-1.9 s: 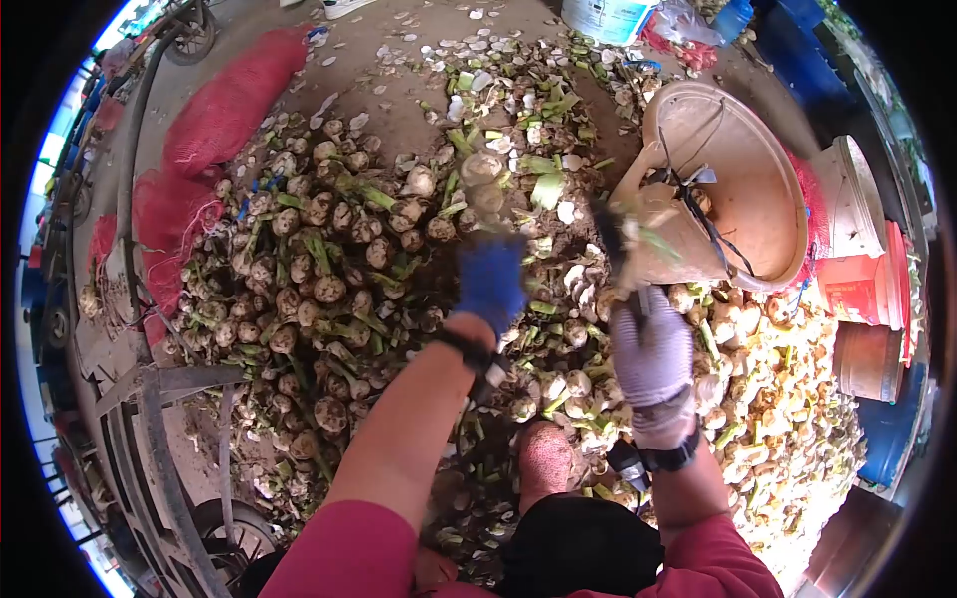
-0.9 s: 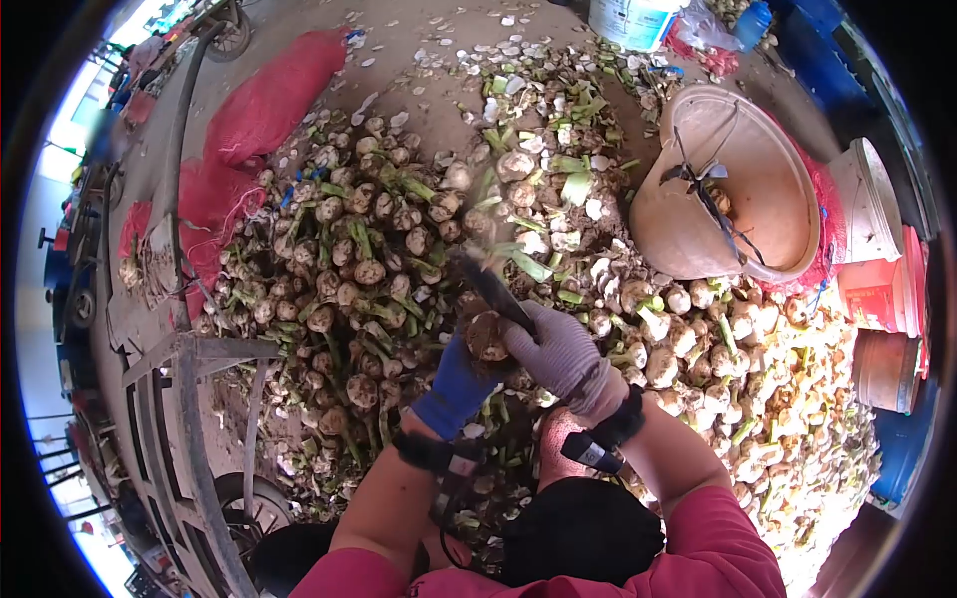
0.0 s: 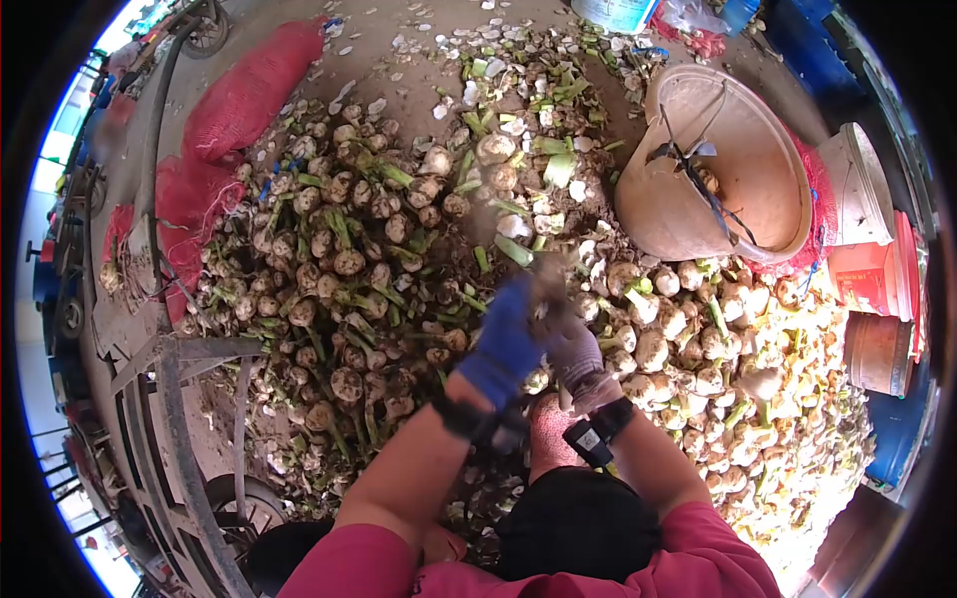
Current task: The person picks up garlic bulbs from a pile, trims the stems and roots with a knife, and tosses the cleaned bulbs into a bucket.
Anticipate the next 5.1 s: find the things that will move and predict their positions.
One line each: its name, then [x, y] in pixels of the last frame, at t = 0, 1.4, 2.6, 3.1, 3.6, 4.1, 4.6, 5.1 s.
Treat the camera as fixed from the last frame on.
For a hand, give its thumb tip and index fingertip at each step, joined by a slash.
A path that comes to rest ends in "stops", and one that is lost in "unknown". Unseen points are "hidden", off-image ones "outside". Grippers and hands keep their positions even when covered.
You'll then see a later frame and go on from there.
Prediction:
broad-bladed knife: [553, 299] [509, 259] [545, 273] [530, 267] [513, 254] [494, 238] [503, 257] [510, 273]
garlic bulb: [544, 292] [470, 336] hidden hidden hidden hidden hidden hidden
garlic bulb: hidden hidden [495, 313] [499, 306] [471, 318] [435, 315] hidden hidden
left hand: [568, 318]/[550, 275] [482, 343]/[469, 322] [509, 328]/[483, 298] [518, 322]/[497, 282] [474, 318]/[471, 293] [460, 324]/[438, 289] [532, 320]/[537, 281] [482, 325]/[472, 309]
right hand: [545, 323]/[548, 312] [514, 297]/[514, 268] [541, 301]/[541, 298] [544, 290]/[540, 280] [549, 298]/[549, 291] [510, 284]/[505, 270] [523, 340]/[520, 336] [518, 298]/[509, 297]

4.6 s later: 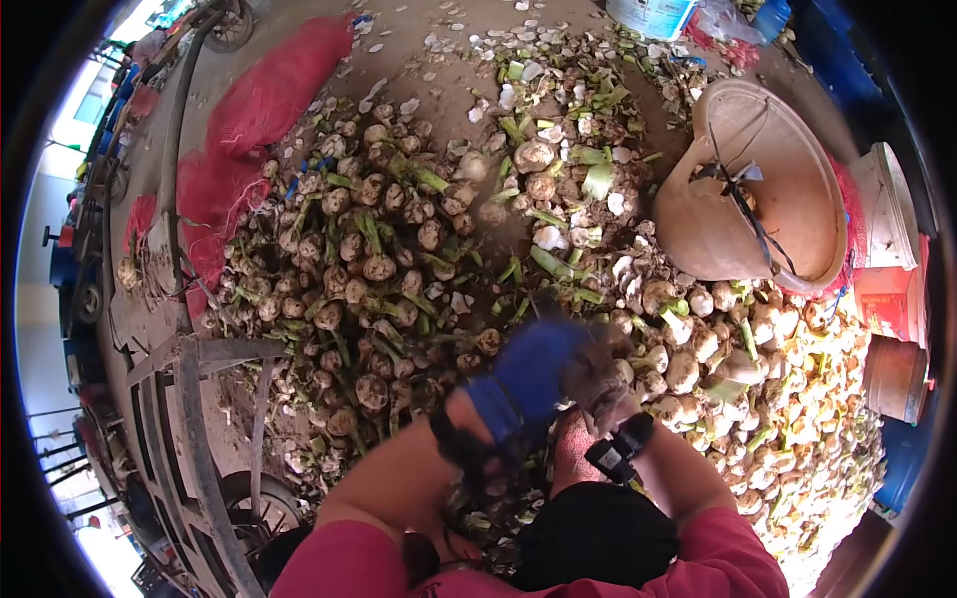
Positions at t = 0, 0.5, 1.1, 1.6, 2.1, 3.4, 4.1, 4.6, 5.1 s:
broad-bladed knife: [543, 275] [548, 289] [544, 287] [528, 303] [591, 267] [592, 279] [532, 306] [536, 308] [467, 369]
garlic bulb: hidden [536, 348] [488, 337] [484, 354] [465, 352] [474, 344] [572, 373] hidden hidden
left hand: [570, 342]/[578, 302] [518, 344]/[508, 327] [490, 337]/[479, 305] [513, 373]/[496, 333] [480, 352]/[479, 334] [495, 348]/[481, 320] [556, 382]/[549, 335] [476, 362]/[476, 336] [480, 340]/[487, 323]
right hand: [556, 356]/[553, 352] [555, 316]/[545, 314] [542, 324]/[543, 335] [532, 315]/[536, 306] [594, 295]/[600, 297] [583, 300]/[577, 296] [541, 366]/[542, 351] [532, 334]/[530, 340] [518, 374]/[514, 354]

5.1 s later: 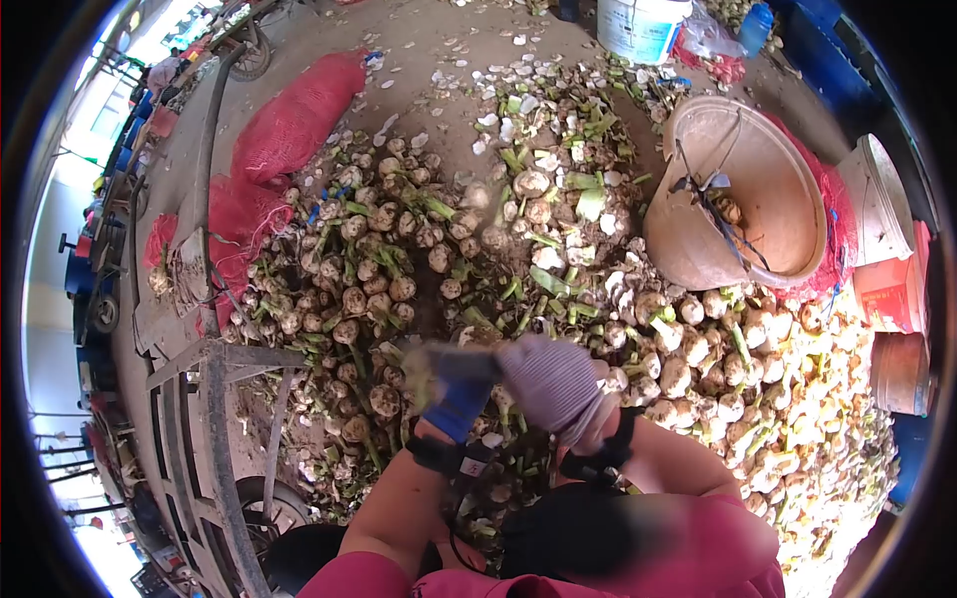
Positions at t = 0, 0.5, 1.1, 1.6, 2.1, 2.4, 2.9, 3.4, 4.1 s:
broad-bladed knife: [467, 365] [522, 332] [545, 351] [550, 328] [468, 378] [525, 333] [532, 368] [548, 352] [490, 320]
garlic bulb: [497, 352] [499, 349] [450, 344] hidden hidden hidden hidden hidden hidden
garlic bulb: hidden hidden hidden [533, 374] [485, 358] [500, 353] [466, 350] hidden hidden
left hand: [482, 347]/[489, 333] [512, 373]/[497, 341] [494, 365]/[466, 336] [545, 391]/[537, 354] [497, 360]/[493, 344] [527, 367]/[503, 338] [492, 353]/[481, 335] [380, 275]/[385, 250] [488, 347]/[484, 330]
right hand: [511, 369]/[507, 353] [514, 373]/[509, 360] [554, 383]/[552, 378] [551, 356]/[553, 355] [525, 365]/[522, 353] [530, 369]/[525, 362] [550, 384]/[550, 375] [552, 380]/[553, 375] [526, 339]/[527, 331]

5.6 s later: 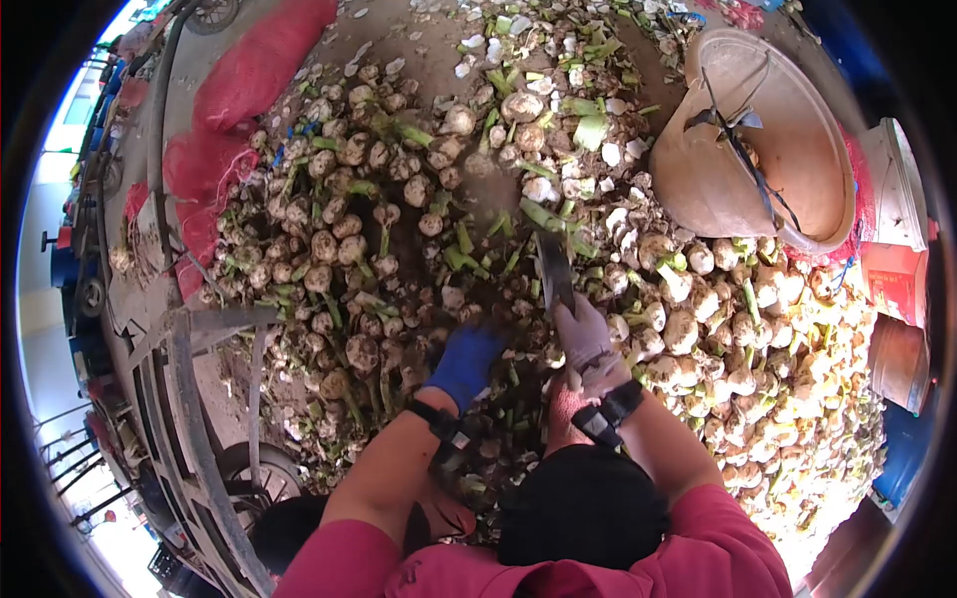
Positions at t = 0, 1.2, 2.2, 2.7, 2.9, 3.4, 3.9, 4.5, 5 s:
broad-bladed knife: [555, 274] [444, 293] hidden hidden outside hidden [275, 311] [422, 283] [419, 287]
garlic bulb: hidden [443, 339] hidden hidden outside outside hidden hidden hidden
left hand: [495, 359]/[499, 326] [464, 355]/[438, 310] outside unknown
right hand: [556, 304]/[555, 301] [460, 330]/[468, 304] unknown

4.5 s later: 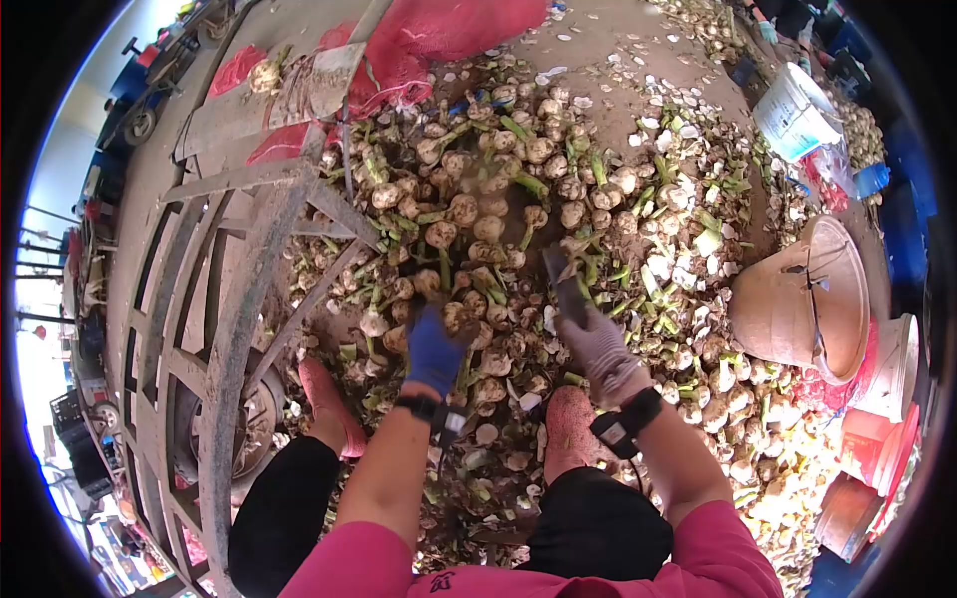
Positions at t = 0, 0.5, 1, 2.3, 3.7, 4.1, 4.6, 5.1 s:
broad-bladed knife: [567, 289] [600, 290] [568, 320] [512, 374] [605, 291] [514, 348] [614, 299] [557, 346]
garlic bulb: [462, 317] [486, 327] [521, 333] [527, 342] hidden hidden hidden hidden
garlic bulb: hidden hidden hidden hidden [590, 310] [524, 320] [577, 346] [523, 344]
left hand: [476, 328]/[436, 297] [509, 341]/[498, 317] [545, 346]/[537, 330] [530, 355]/[536, 341] [599, 330]/[586, 284] [545, 352]/[544, 332] [592, 374]/[587, 323] [562, 361]/[556, 340]
right hand: [557, 321]/[564, 314] [583, 315]/[586, 309] [590, 336]/[592, 326] [566, 380]/[559, 363] [606, 318]/[609, 309] [576, 353]/[575, 347] [608, 320]/[595, 328] [587, 358]/[589, 352]

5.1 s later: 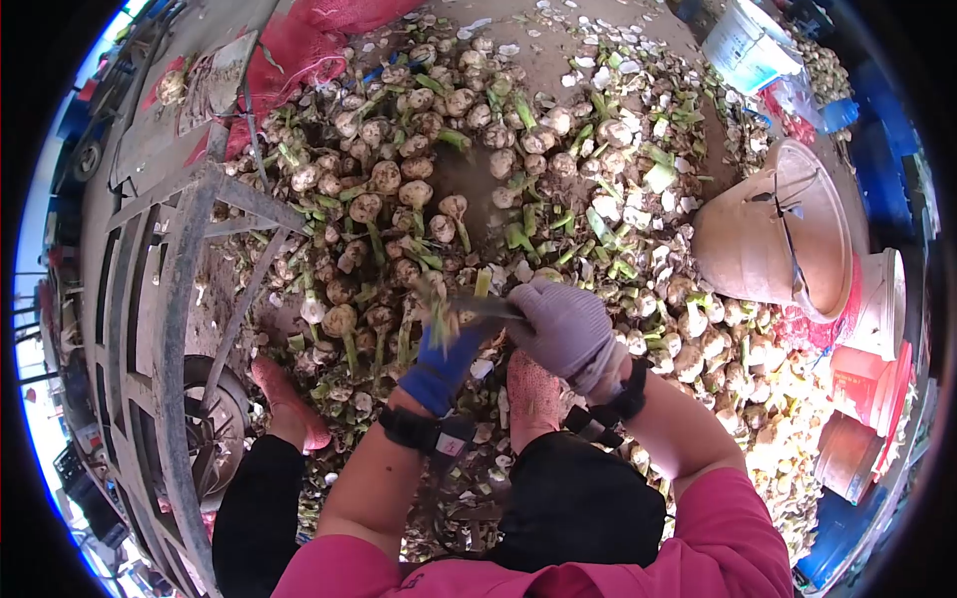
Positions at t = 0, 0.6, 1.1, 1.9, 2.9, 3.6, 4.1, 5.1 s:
broad-bladed knife: [486, 306] [560, 236] [463, 218] [498, 265] [534, 279] [541, 239] [515, 247] [578, 221]
garlic bulb: [416, 194] [416, 194] [462, 308] [474, 298] [463, 271] hidden hidden hidden
garlic bulb: [453, 206] [453, 206] [453, 206] [453, 206] [453, 206] [509, 263] [473, 289] hidden
left hand: [498, 323]/[491, 299] [412, 224]/[398, 209] [497, 323]/[468, 277] [494, 317]/[465, 279] [474, 290]/[463, 270] [533, 282]/[520, 249] [492, 296]/[486, 279] [408, 259]/[378, 236]
right hand: [521, 316]/[524, 309] [561, 275]/[567, 266] [495, 261]/[498, 255] [501, 311]/[494, 298] [559, 295]/[556, 290] [549, 249]/[546, 243] [546, 265]/[548, 260] [576, 258]/[573, 258]

